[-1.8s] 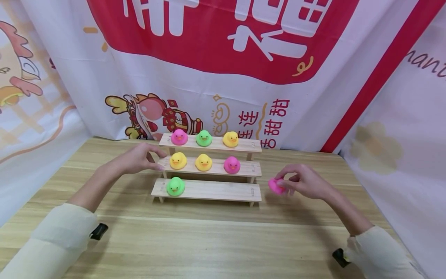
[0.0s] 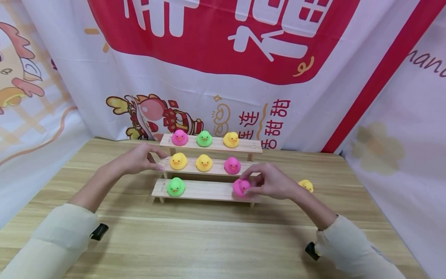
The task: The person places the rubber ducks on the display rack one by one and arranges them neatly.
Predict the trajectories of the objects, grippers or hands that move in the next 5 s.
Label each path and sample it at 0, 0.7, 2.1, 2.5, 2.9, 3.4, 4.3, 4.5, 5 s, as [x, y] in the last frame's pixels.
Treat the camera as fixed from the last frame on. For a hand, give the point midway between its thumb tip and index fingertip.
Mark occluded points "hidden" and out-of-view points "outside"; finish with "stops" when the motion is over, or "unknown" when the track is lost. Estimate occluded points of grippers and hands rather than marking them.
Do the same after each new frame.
pink rubber duck: [242, 188] [227, 189] [206, 190] stops
right hand: [238, 187] [224, 189] [200, 189] [199, 189] [199, 189] [200, 189] [232, 186] [240, 185] [263, 181]

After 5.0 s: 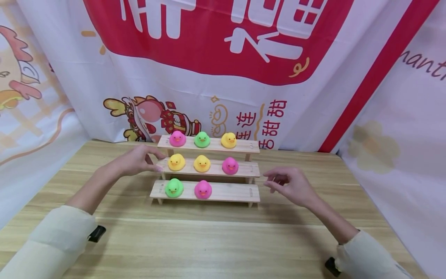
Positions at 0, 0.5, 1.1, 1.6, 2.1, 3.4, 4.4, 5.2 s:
yellow rubber duck: [302, 186] [302, 186] [302, 186] [304, 185] [303, 185] [291, 183] [276, 183] [257, 190]
right hand: [260, 181] [279, 182] [292, 184] [295, 183] [296, 185] [287, 182] [272, 183] [254, 191]

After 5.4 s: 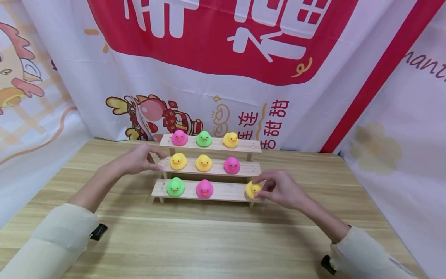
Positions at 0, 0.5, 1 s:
yellow rubber duck: [253, 190] [238, 191] [233, 190]
right hand: [250, 191] [234, 192] [227, 191]

